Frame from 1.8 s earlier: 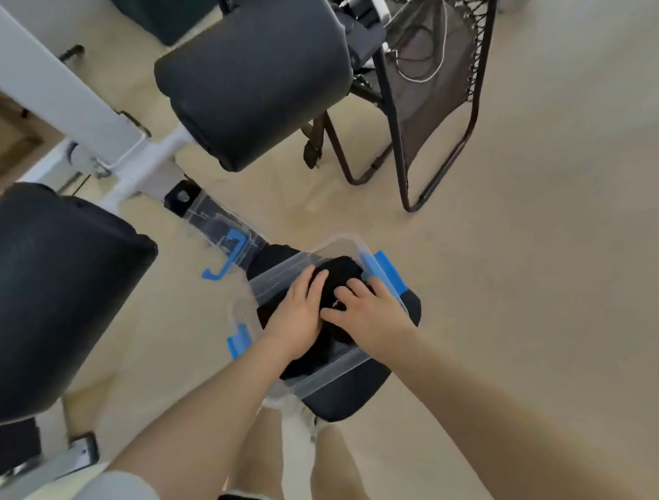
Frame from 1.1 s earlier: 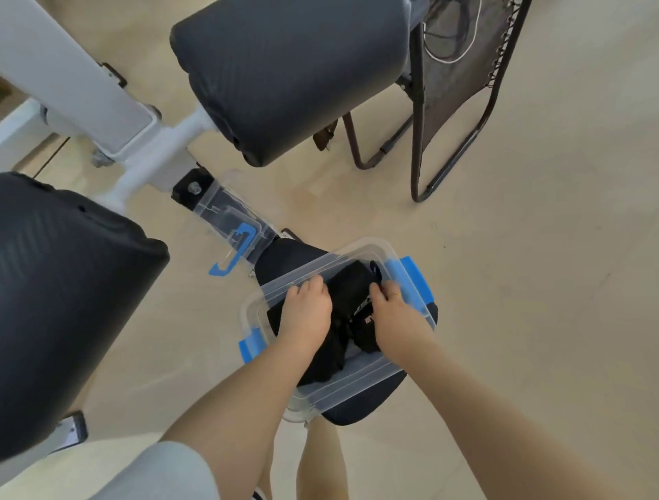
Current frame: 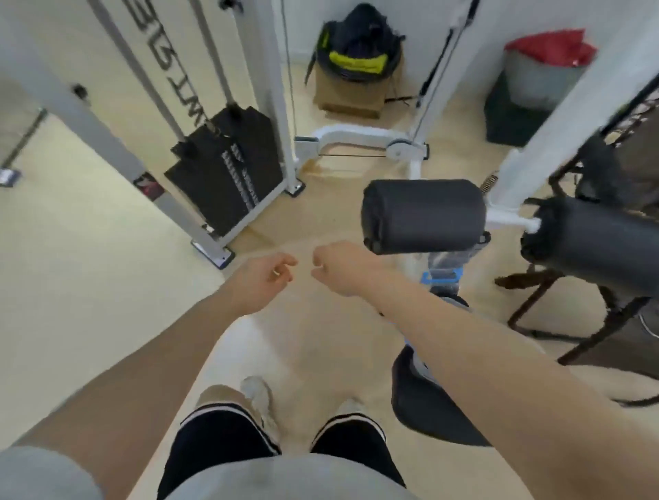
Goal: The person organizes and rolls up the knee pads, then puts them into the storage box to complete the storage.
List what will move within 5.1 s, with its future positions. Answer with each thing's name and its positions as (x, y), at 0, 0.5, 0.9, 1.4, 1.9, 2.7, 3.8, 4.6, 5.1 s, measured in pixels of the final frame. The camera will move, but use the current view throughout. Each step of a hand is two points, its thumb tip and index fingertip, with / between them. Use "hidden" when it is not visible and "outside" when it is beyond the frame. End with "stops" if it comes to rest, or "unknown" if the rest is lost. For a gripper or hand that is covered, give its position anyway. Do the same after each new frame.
black rolled knee pad with yellow lettering: hidden (129, 149) (129, 149) (129, 149) (129, 149) (117, 129) outside (147, 366) (425, 339)
black rolled knee pad with grey edge: hidden (143, 154) (143, 154) (143, 154) (143, 154) (134, 139) outside (88, 448) (468, 433)
left hand: (285, 273)/(297, 261) outside outside outside (34, 81)/(45, 83) (117, 126)/(118, 121) outside (133, 376)/(183, 367) (432, 350)/(446, 317)
right hand: (311, 267)/(316, 260) outside outside outside (79, 97)/(90, 102) (129, 134)/(136, 137) outside (117, 408)/(142, 434) (442, 418)/(481, 414)

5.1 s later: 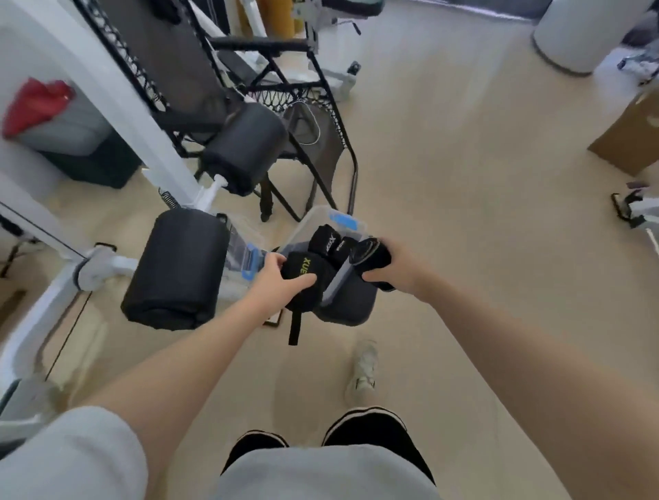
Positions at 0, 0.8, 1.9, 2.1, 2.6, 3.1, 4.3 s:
black rolled knee pad with yellow lettering: (306, 279) (312, 257) (303, 267) (303, 267) hidden hidden hidden
black rolled knee pad with grey edge: (373, 262) (325, 232) (312, 236) (312, 236) hidden hidden hidden
clear box lid with blue handle: (245, 258) (245, 258) (254, 251) (279, 243) (317, 256) (317, 257) (313, 250)
left hand: (315, 275)/(290, 259) (297, 254)/(293, 241) (276, 291)/(266, 286) (282, 284)/(270, 288) (289, 276)/(288, 289) (311, 262)/(275, 275) (340, 252)/(295, 249)
right hand: (364, 278)/(361, 251) (336, 239)/(316, 225) (254, 235)/(239, 238) (296, 218)/(280, 220) (356, 260)/(339, 255) (328, 243)/(310, 220) (330, 218)/(325, 215)

